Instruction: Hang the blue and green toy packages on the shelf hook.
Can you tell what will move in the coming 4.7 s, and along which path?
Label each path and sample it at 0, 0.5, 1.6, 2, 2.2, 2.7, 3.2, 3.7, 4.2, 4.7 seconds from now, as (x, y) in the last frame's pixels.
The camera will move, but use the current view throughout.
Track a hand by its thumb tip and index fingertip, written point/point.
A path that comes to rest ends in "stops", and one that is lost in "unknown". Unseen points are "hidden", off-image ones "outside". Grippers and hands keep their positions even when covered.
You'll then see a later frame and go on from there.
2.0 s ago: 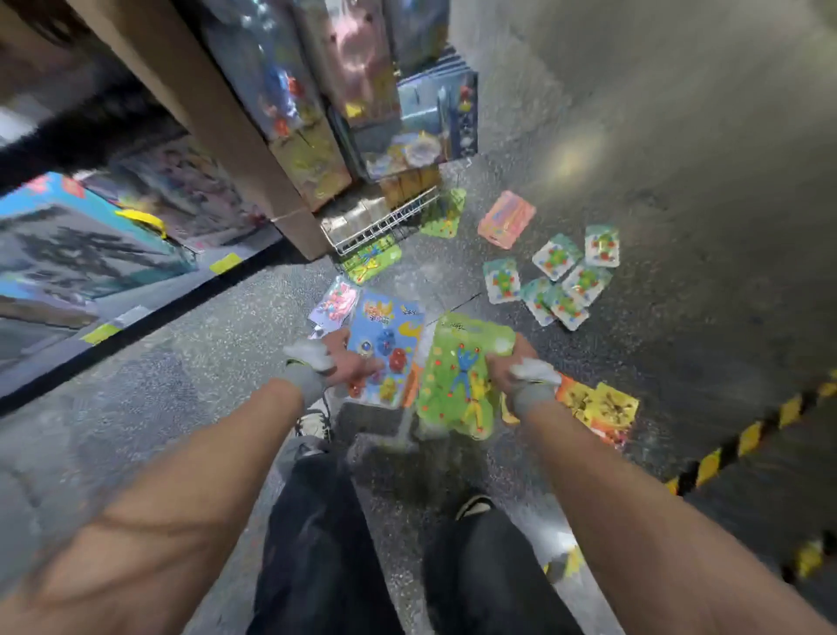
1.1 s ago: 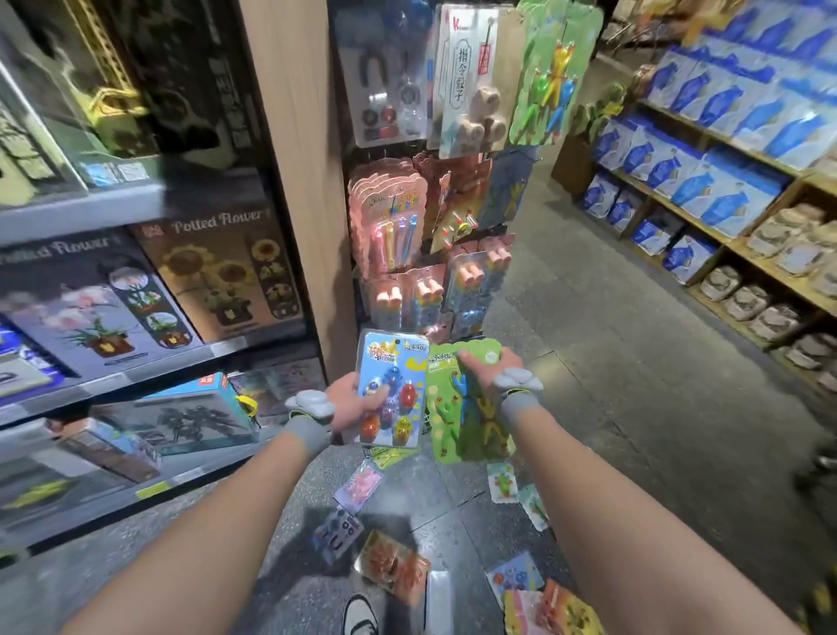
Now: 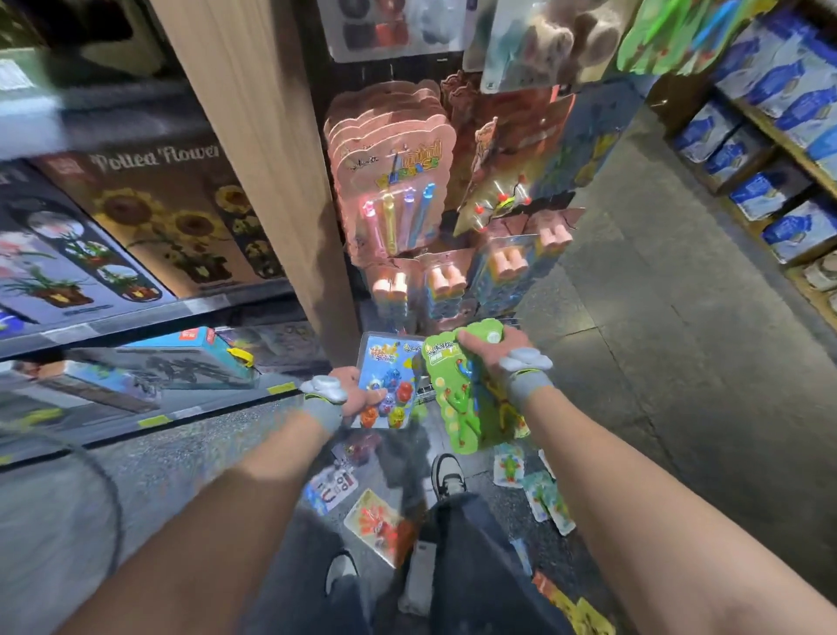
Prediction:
blue toy package with colorful figures: (388, 381) (394, 368) (392, 352) (391, 345) stops
green climbing-figure toy package: (471, 386) (463, 384) (471, 376) (468, 372) (461, 372) (465, 344) (520, 278) (616, 191) (758, 10) outside
left hand: (386, 394)/(368, 397) (396, 374)/(372, 382) (389, 357)/(352, 357) (372, 362)/(373, 370) (378, 342)/(379, 351) (443, 288)/(422, 316) (505, 208)/(479, 221) (639, 81)/(609, 112) outside outside
right hand: (455, 330)/(500, 330) (450, 328)/(475, 337) (458, 321)/(477, 330) (459, 319)/(477, 327) (444, 318)/(463, 333) (455, 284)/(491, 279) (524, 186)/(543, 211) (671, 57)/(662, 96) outside outside

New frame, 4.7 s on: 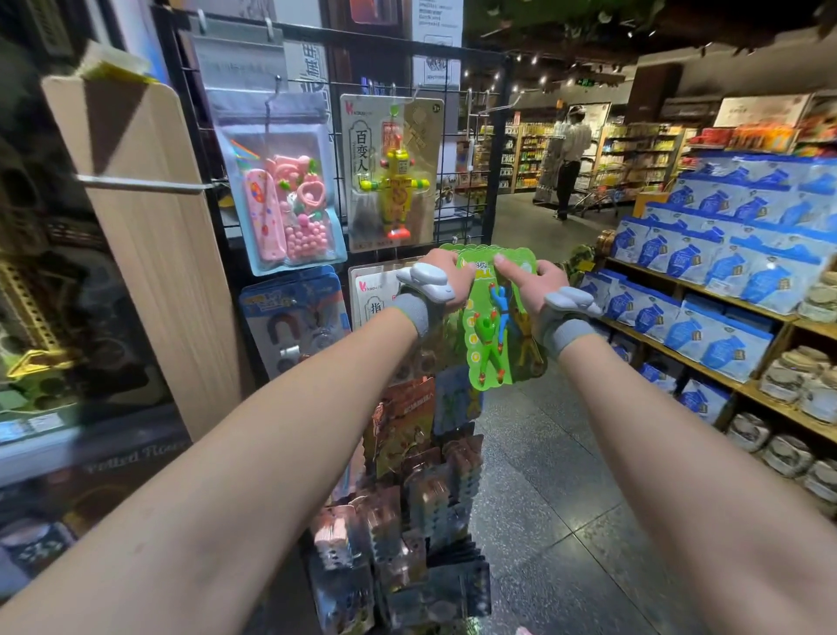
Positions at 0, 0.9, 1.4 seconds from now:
green climbing-figure toy package: (502, 318) (489, 315) (480, 304)
left hand: (471, 262)/(445, 267) (451, 276)/(446, 283) (441, 316)/(423, 342)
right hand: (494, 251)/(510, 270) (504, 266)/(511, 274) (509, 287)/(519, 296)

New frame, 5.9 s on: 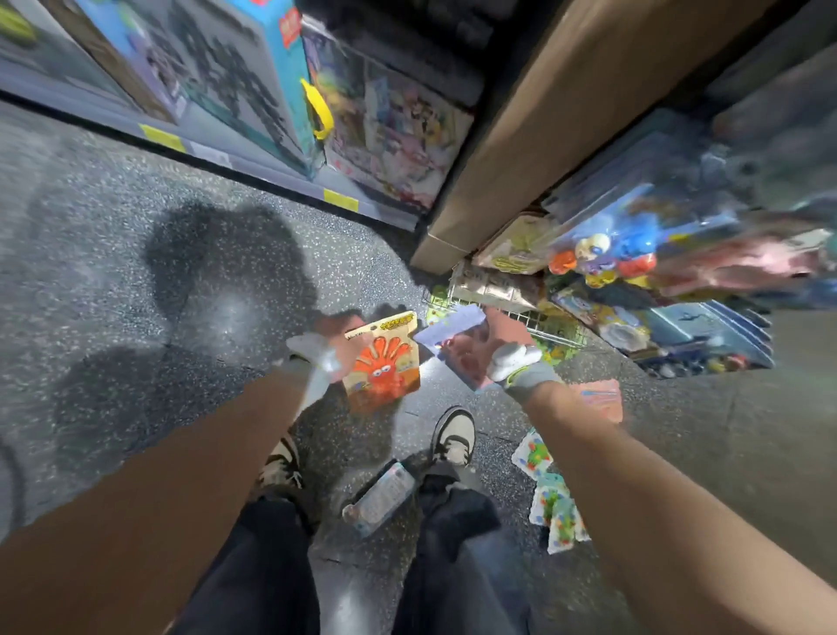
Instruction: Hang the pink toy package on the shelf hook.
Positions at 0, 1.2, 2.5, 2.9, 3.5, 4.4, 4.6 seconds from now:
yellow card with orange hand toy: (382, 361) (473, 311) (521, 301) (531, 256) hidden hidden hidden
clear pouch of pink toys: (460, 344) (552, 320) (580, 327) (584, 319) (548, 318) hidden hidden
left hand: (381, 330)/(369, 338) (478, 289)/(488, 282) (552, 262)/(542, 255) (540, 240)/(516, 255) (514, 230)/(511, 262) unknown
right hand: (468, 338)/(477, 327) (542, 300)/(574, 249) (573, 309)/(581, 276) (571, 301)/(599, 304) (552, 307)/(548, 287) unknown

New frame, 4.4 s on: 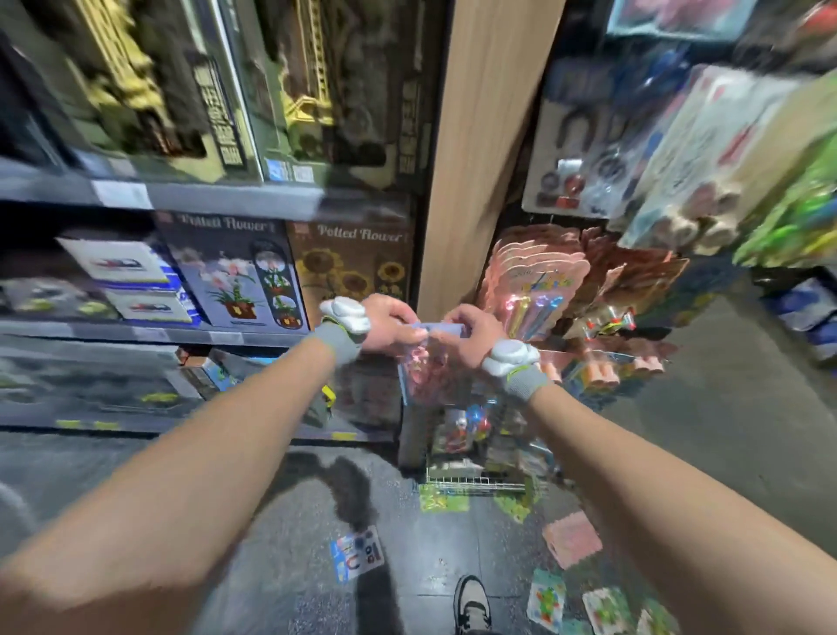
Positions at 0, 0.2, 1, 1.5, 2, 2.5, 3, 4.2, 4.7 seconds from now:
clear pouch of pink toys: (432, 364) (438, 327) (578, 84) outside outside outside outside outside hidden
left hand: (424, 335)/(416, 332) (425, 282)/(421, 285) outside outside outside outside outside outside (503, 514)/(463, 521)
right hand: (431, 334)/(443, 333) (441, 288)/(455, 291) outside outside outside outside outside outside (578, 496)/(604, 561)

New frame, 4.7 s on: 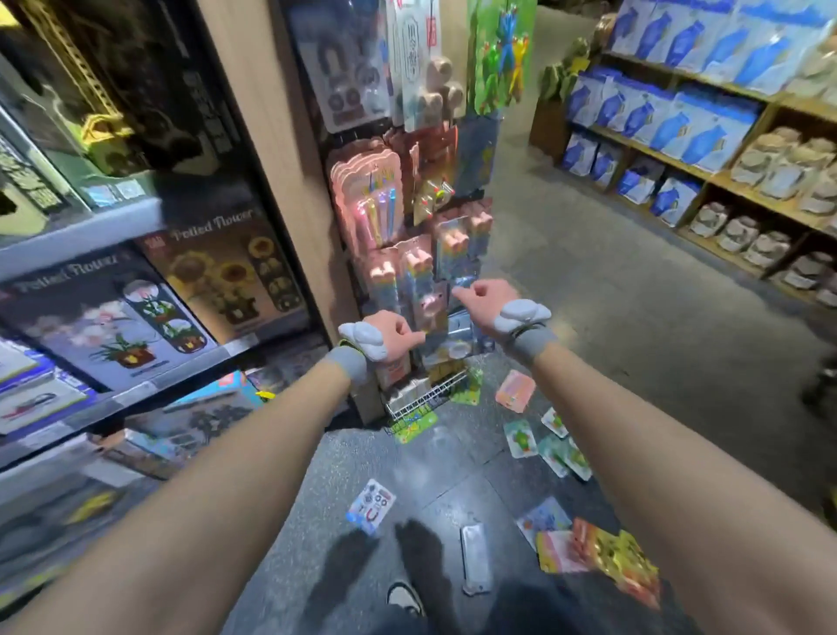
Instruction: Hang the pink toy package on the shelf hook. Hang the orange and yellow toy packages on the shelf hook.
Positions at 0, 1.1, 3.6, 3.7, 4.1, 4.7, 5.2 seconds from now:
orange and yellow spinner package: (633, 566) (633, 566) hidden (638, 465) (571, 347) (591, 286) (564, 245)
orange and yellow spinner package: (595, 546) (595, 546) (607, 477) (605, 466) (561, 363) (587, 287) (536, 295)
left hand: (424, 332)/(401, 346) (550, 557)/(539, 572) (580, 480)/(571, 483) (575, 471)/(569, 475) (541, 364)/(539, 376) (548, 283)/(540, 298) (494, 264)/(494, 258)
right hand: (454, 287)/(479, 304) (628, 573)/(631, 583) unknown

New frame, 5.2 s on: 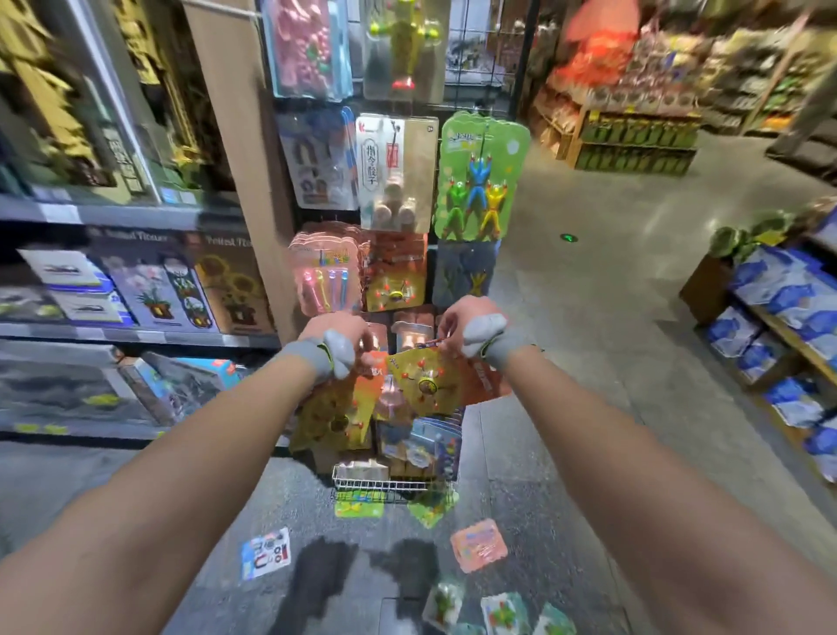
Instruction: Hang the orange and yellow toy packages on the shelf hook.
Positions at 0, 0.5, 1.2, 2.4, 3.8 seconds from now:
orange and yellow spinner package: (441, 380) (381, 311) (331, 235) (380, 279) (381, 268)
orange and yellow spinner package: (340, 408) (309, 359) (295, 313) (320, 312) (355, 312)
left hand: (360, 360)/(366, 355) (341, 320)/(358, 301) (318, 243)/(314, 250) (366, 243)/(349, 253) (368, 241)/(358, 255)
right hand: (446, 352)/(443, 345) (390, 289)/(380, 288) (352, 204)/(373, 213) (381, 246)/(389, 249) (416, 249)/(435, 255)

